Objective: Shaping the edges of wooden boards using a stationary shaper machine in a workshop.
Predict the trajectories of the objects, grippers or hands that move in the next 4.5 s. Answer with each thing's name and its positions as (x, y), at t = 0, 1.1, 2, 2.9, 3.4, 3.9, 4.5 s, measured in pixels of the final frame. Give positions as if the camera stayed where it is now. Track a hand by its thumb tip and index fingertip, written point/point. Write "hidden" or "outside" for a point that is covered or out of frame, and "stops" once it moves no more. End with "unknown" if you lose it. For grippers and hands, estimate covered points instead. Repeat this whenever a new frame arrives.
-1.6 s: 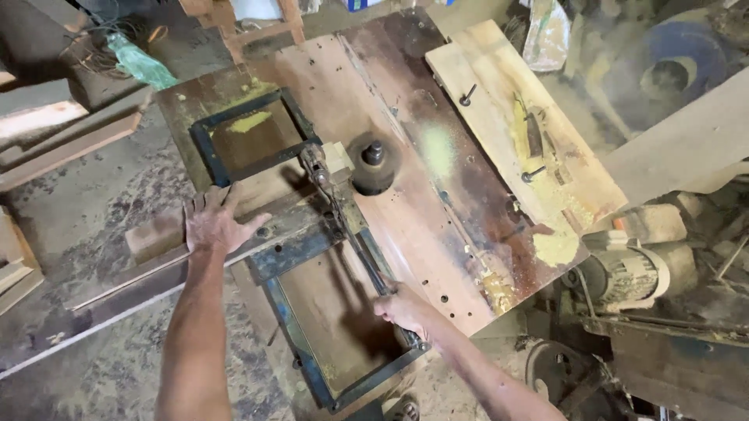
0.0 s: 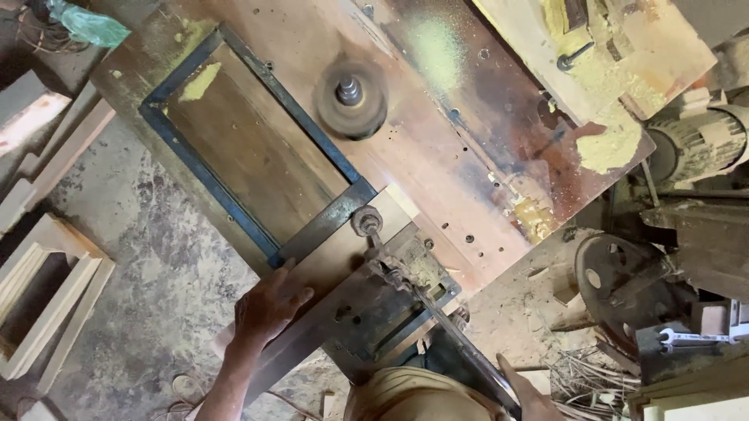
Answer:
short wooden board: (322, 267) (279, 244) (260, 215) (249, 201) (247, 195) (242, 189) (288, 246)
sliding metal carriage with lever clamp and long fence: (360, 292) (334, 270) (313, 242) (308, 227) (304, 221) (299, 215) (338, 280)
left hand: (308, 291)/(291, 262) (305, 263)/(254, 229) (278, 235)/(233, 206) (265, 221)/(225, 191) (263, 216)/(219, 186) (257, 209)/(215, 180) (307, 268)/(256, 234)
right hand: (490, 413)/(495, 352) (452, 364)/(457, 324) (430, 328)/(427, 322) (414, 318)/(416, 314) (419, 311)/(420, 284) (413, 304)/(414, 274) (463, 368)/(455, 340)

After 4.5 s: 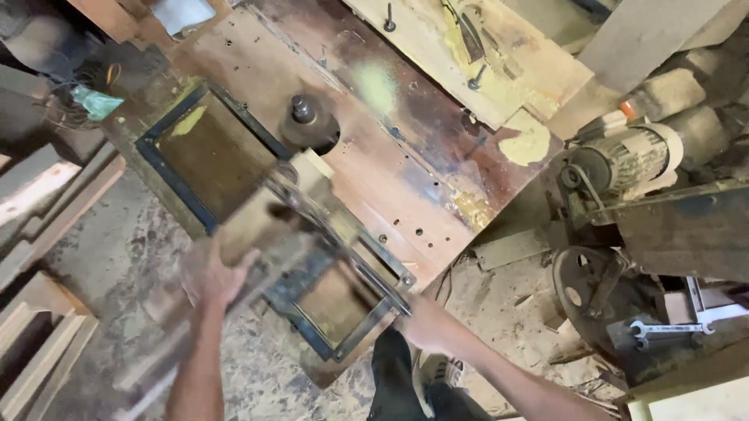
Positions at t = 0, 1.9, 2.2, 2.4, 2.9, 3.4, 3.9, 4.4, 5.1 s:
short wooden board: (246, 230) outside outside outside outside (470, 392) outside (150, 391) (282, 282)
sliding metal carriage with lever clamp and long fence: (284, 249) (325, 306) (325, 306) (325, 306) (325, 306) (325, 306) (325, 306) (318, 291) (310, 289)
right hand: (398, 321)/(396, 307) outside outside outside outside outside/(511, 417) outside/(406, 388) (457, 362)/(449, 342) (431, 385)/(429, 343)

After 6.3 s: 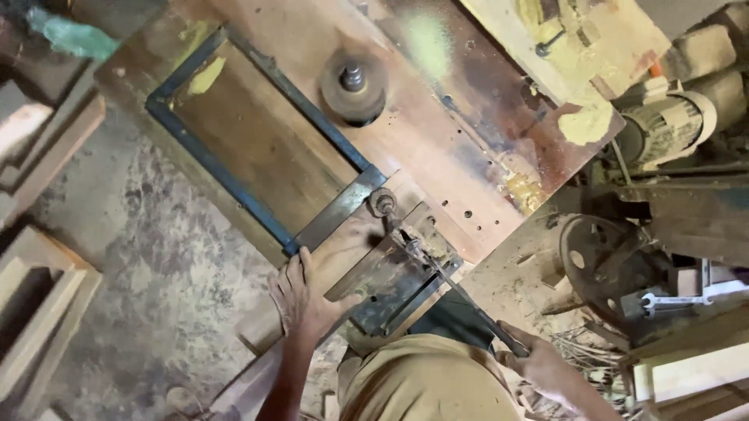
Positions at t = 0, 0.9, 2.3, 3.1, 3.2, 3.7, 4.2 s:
short wooden board: (336, 255) (316, 276) (274, 215) (267, 202) stops
sliding metal carriage with lever clamp and long fence: (372, 267) (373, 257) (325, 219) (318, 210) (317, 209) (314, 205) (312, 204)
left hand: (362, 295)/(302, 248) (365, 274)/(304, 246) (311, 223)/(252, 199) (298, 211)/(246, 194) stops
right hand: (495, 356)/(500, 323) (501, 318)/(502, 317) (443, 296)/(439, 273) (433, 283)/(436, 280) (432, 283)/(435, 280) (425, 276)/(433, 266) (420, 270)/(428, 266)

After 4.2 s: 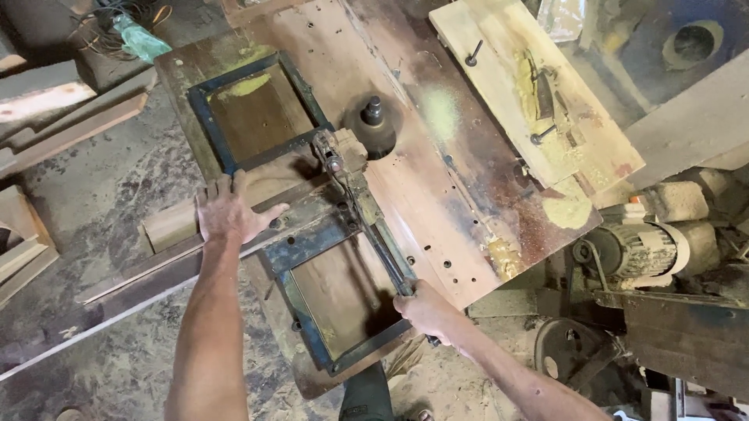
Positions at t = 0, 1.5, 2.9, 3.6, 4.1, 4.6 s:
short wooden board: (255, 189) (251, 184) (243, 166) (285, 249) (288, 247) (283, 241)
sliding metal carriage with lever clamp and long fence: (300, 212) (295, 206) (287, 188) (333, 273) (334, 273) (327, 260)
left hand: (283, 208)/(238, 175) (280, 202)/(235, 165) (274, 183)/(229, 147) (286, 258)/(273, 234) (289, 257)/(276, 236) (314, 263)/(271, 222)
right hand: (386, 294)/(395, 297) (384, 297)/(393, 295) (379, 272)/(382, 276) (449, 390)/(437, 365) (447, 393)/(433, 360) (439, 372)/(448, 360)

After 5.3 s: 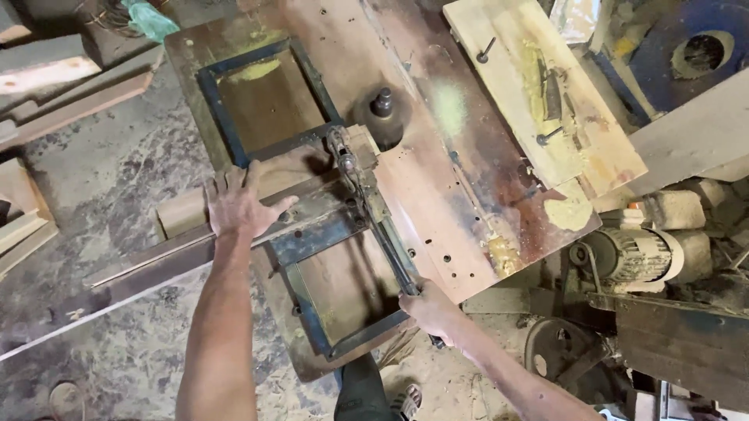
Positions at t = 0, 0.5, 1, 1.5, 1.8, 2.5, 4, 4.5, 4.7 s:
short wooden board: (267, 181) (265, 168) (258, 153) (277, 183) (296, 238) (302, 238) (269, 190) (264, 177) (264, 174)
sliding metal carriage with lever clamp and long fence: (310, 207) (304, 191) (297, 176) (319, 207) (338, 268) (344, 263) (313, 216) (307, 203) (306, 198)
left hand: (294, 198)/(256, 161) (288, 185)/(249, 148) (282, 171)/(247, 133) (287, 201)/(262, 166) (291, 247)/(288, 221) (307, 253)/(280, 211) (300, 209)/(253, 171) (293, 198)/(249, 159) (293, 194)/(248, 155)
right hand: (401, 299)/(397, 296) (394, 282)/(391, 281) (392, 262)/(385, 248) (408, 316)/(412, 286) (452, 360)/(433, 348) (450, 399)/(458, 345) (402, 336)/(409, 303) (402, 324)/(398, 315) (401, 313)/(398, 308)

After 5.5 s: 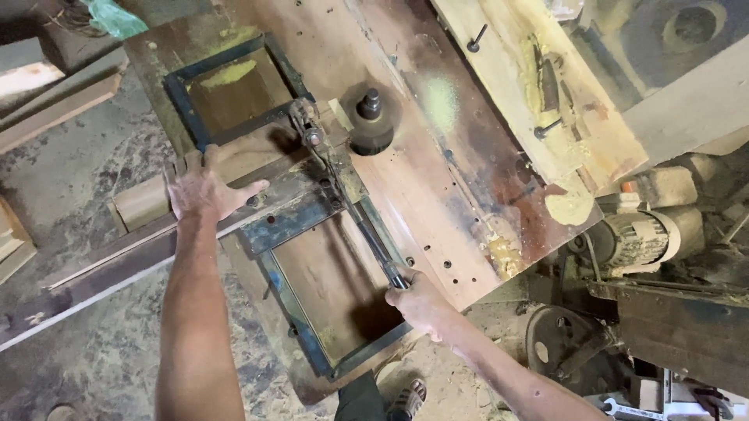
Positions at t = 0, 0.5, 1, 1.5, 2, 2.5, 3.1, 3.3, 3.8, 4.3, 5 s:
short wooden board: (234, 166) (261, 214) (287, 249) (286, 245) (291, 241) (291, 246) (257, 204) (256, 197) (261, 192) (271, 181) (273, 169)
sliding metal carriage with lever clamp and long fence: (279, 191) (307, 238) (334, 281) (332, 274) (332, 273) (338, 272) (302, 230) (298, 223) (304, 218) (301, 211) (298, 201)
left hand: (264, 184)/(212, 148) (282, 233)/(245, 195) (286, 261)/(262, 249) (284, 256)/(266, 229) (286, 255)/(279, 233) (319, 269)/(268, 224) (286, 225)/(238, 183) (284, 217)/(235, 179) (283, 211)/(237, 170) (288, 210)/(242, 167) (282, 198)/(240, 160)
right hand: (387, 297)/(385, 294) (418, 357)/(424, 325) (469, 420)/(443, 376) (451, 401)/(446, 358) (451, 405)/(448, 350) (449, 396)/(441, 366) (405, 348)/(409, 300) (406, 342)/(407, 293) (412, 335)/(404, 288) (415, 326)/(399, 303) (402, 322)/(398, 295)

